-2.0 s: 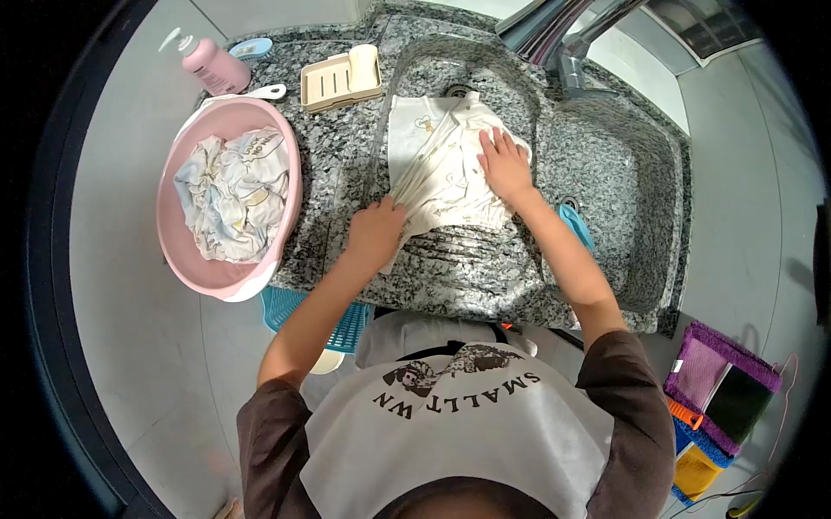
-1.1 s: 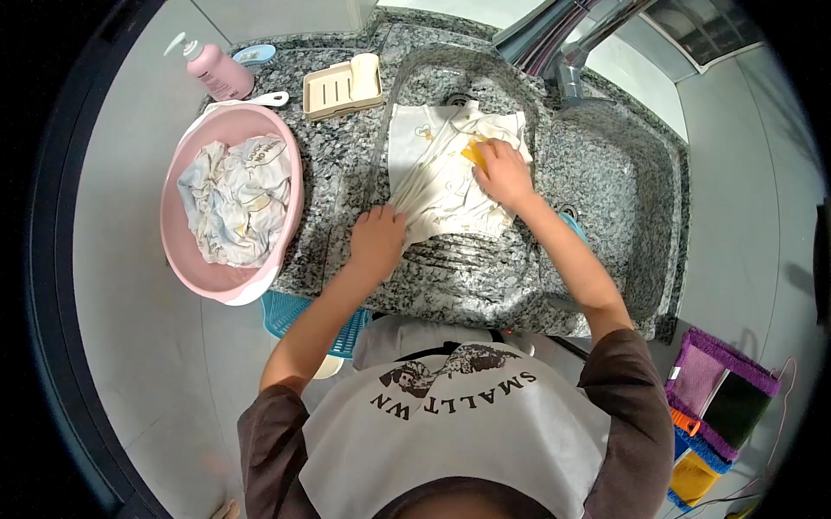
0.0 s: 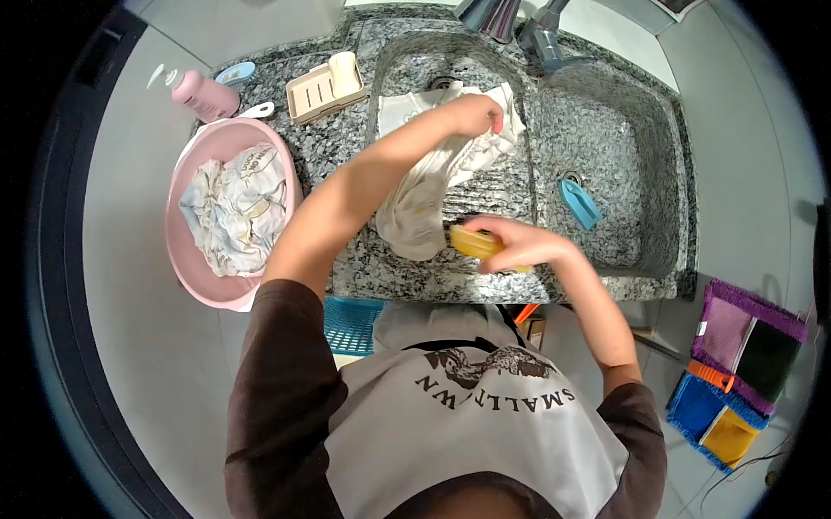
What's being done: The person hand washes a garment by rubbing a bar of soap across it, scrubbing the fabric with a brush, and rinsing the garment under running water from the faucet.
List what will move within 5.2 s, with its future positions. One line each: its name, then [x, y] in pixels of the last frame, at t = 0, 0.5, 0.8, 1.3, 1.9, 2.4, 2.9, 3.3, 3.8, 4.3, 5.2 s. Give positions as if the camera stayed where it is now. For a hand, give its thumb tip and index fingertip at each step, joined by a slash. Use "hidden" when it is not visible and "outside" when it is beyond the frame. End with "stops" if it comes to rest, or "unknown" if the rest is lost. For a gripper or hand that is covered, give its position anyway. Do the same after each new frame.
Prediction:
white patterned garment: [435, 166] [429, 164] [454, 149] [549, 135] [553, 110] [466, 203] [453, 146] [449, 126] [452, 149] [450, 161] [450, 183]
yellow bar of soap: [483, 245] [448, 251] [558, 230] [744, 122] hidden [566, 214] [501, 152] [503, 181] [519, 257] [515, 148] [477, 113]
left hand: [481, 125]/[497, 128] [423, 126]/[425, 116] [402, 106]/[388, 98] outside unknown
right hand: [481, 271]/[462, 234] [437, 267]/[426, 249] [554, 272]/[544, 211] [748, 169]/[720, 64] unknown

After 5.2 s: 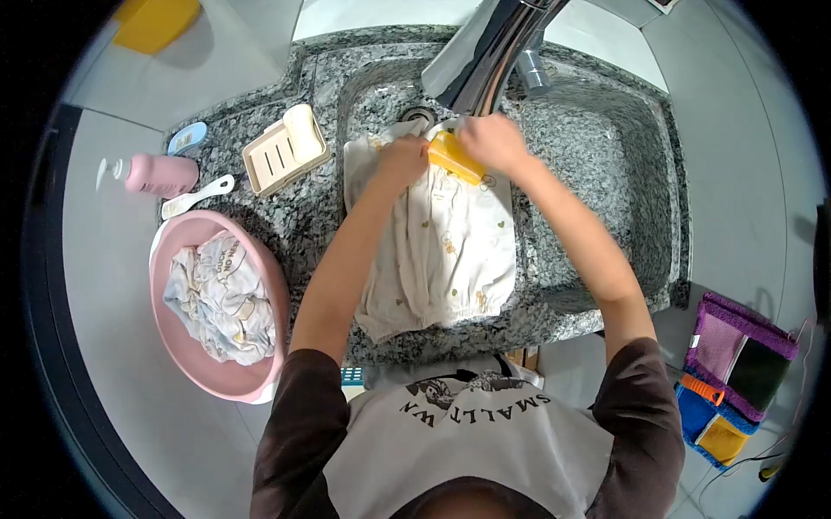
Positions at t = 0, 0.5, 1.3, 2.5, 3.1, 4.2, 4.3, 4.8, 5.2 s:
white patterned garment: [435, 236] [433, 233] [404, 250] [406, 232] [415, 228] [420, 214] [419, 213] [423, 240] [421, 234]
yellow bar of soap: [456, 157] [438, 147] hidden hidden hidden hidden hidden hidden hidden
left hand: [423, 149]/[423, 144] [418, 245]/[419, 226] [392, 342]/[391, 330] [401, 298]/[390, 292] [361, 314]/[360, 295] [444, 297]/[452, 289] [448, 297]/[453, 289] [496, 326]/[500, 317] [414, 314]/[416, 292]
right hand: [460, 135]/[465, 131] [440, 167]/[449, 139] [414, 283]/[406, 245] [439, 290]/[414, 275] [540, 239]/[517, 225] [464, 165]/[460, 138] [465, 166]/[461, 138] [423, 235]/[399, 217] [417, 251]/[387, 239]

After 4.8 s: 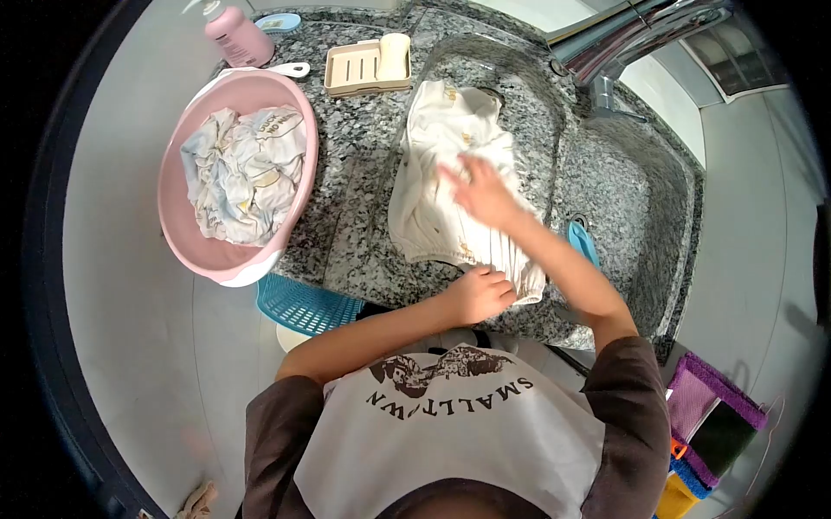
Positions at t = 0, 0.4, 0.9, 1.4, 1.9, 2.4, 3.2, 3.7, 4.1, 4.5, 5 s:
white patterned garment: [460, 195] [462, 186] [477, 187] [473, 188] [478, 192] [474, 194] [470, 195] [478, 193] [463, 183] [458, 182] [456, 193]
yellow bar of soap: hidden hidden [492, 158] hidden hidden hidden hidden [567, 128] [546, 126] [527, 124] [502, 147]
left hand: [498, 302]/[505, 296] [424, 261]/[435, 239] [436, 273]/[449, 263] [440, 277]/[444, 269] [435, 219]/[438, 210] [433, 239]/[438, 230] [446, 229]/[436, 232] [432, 189]/[435, 179] [460, 217]/[458, 205] [411, 215]/[411, 197] [492, 150]/[491, 129]
right hand: [458, 194]/[444, 167] [448, 205]/[426, 181] [505, 178]/[499, 152] [473, 122]/[470, 104] [454, 171]/[438, 148] [438, 148]/[424, 127] [446, 149]/[433, 126] [574, 108]/[567, 101] [504, 169]/[496, 148] [540, 108]/[526, 106] [519, 123]/[501, 126]

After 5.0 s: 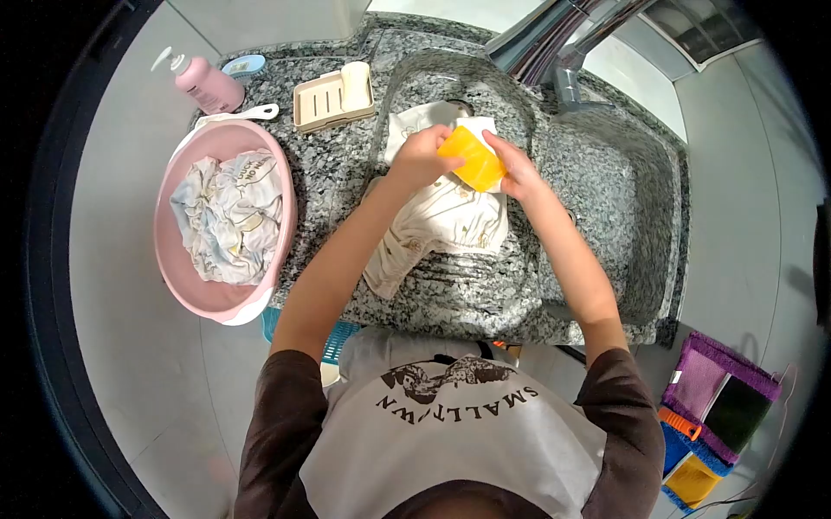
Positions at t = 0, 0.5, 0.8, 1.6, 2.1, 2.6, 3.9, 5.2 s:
white patterned garment: [439, 208] [438, 198] [435, 203] [435, 203] [435, 203] [438, 202] [436, 159] [462, 164]
yellow bar of soap: [473, 158] [440, 170] [438, 168] [327, 97] [341, 93] [326, 99] stops
blue scrub brush with handle: [568, 237] [568, 237] [568, 237] [568, 237] [568, 237] [568, 237] [578, 224] [443, 201]
left hand: [462, 163]/[459, 143] [432, 183]/[437, 167] [418, 187]/[428, 179] [317, 120]/[321, 80] [330, 110]/[342, 70] [427, 172]/[428, 151] [471, 184]/[467, 164] [401, 246]/[398, 238]
right hand: [485, 132]/[470, 138] [502, 136]/[476, 132] [506, 135]/[523, 126] [343, 77]/[344, 81] [356, 89]/[361, 80] [473, 162]/[504, 140] [560, 230]/[575, 217] [424, 213]/[442, 186]

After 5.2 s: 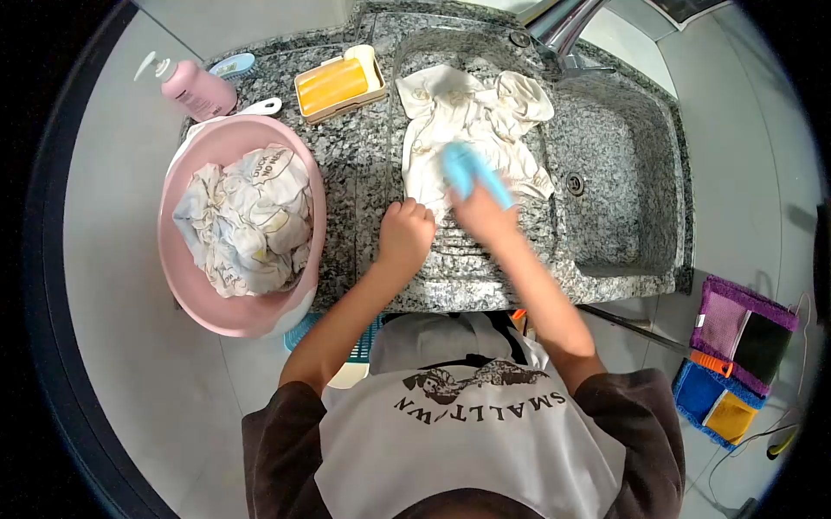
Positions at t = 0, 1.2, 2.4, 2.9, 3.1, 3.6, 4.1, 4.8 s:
white patterned garment: [467, 140] [471, 138] [472, 138] [469, 144] [468, 144] [472, 140] [463, 144] [463, 173]
blue scrub brush with handle: [473, 174] [440, 184] [451, 204] [475, 202] [545, 157] [482, 183] [518, 134] [487, 166]
left hand: [432, 226]/[427, 218] [432, 245]/[428, 239] [428, 258]/[421, 254] [421, 254]/[408, 250] [420, 234]/[409, 222] [464, 221]/[454, 211] [491, 213]/[488, 198] [488, 274]/[478, 273]
right hand: [450, 189]/[464, 160] [433, 197]/[445, 169] [447, 207]/[451, 174] [462, 223]/[474, 190] [520, 168]/[541, 141] [471, 198]/[475, 167] [493, 148]/[504, 123] [479, 185]/[474, 157]

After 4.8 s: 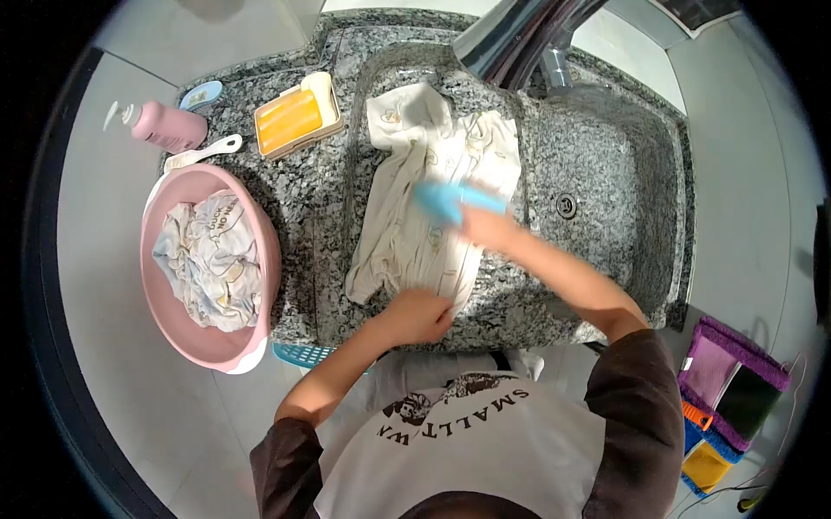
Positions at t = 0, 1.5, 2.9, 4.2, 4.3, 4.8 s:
white patterned garment: [428, 208] [416, 212] [409, 205] [414, 215] [408, 218] [410, 211]
blue scrub brush with handle: [454, 201] [458, 153] [456, 115] [440, 221] [461, 184] [455, 95]
left hand: [447, 319]/[437, 316] [322, 294]/[327, 278] [439, 265]/[429, 256] [391, 320]/[384, 312] [393, 320]/[387, 311] [392, 283]/[391, 268]
right hand: [445, 222]/[441, 191] [453, 182]/[445, 156] [446, 137]/[449, 109] [433, 244]/[428, 205] [449, 208]/[452, 170] [434, 111]/[448, 98]

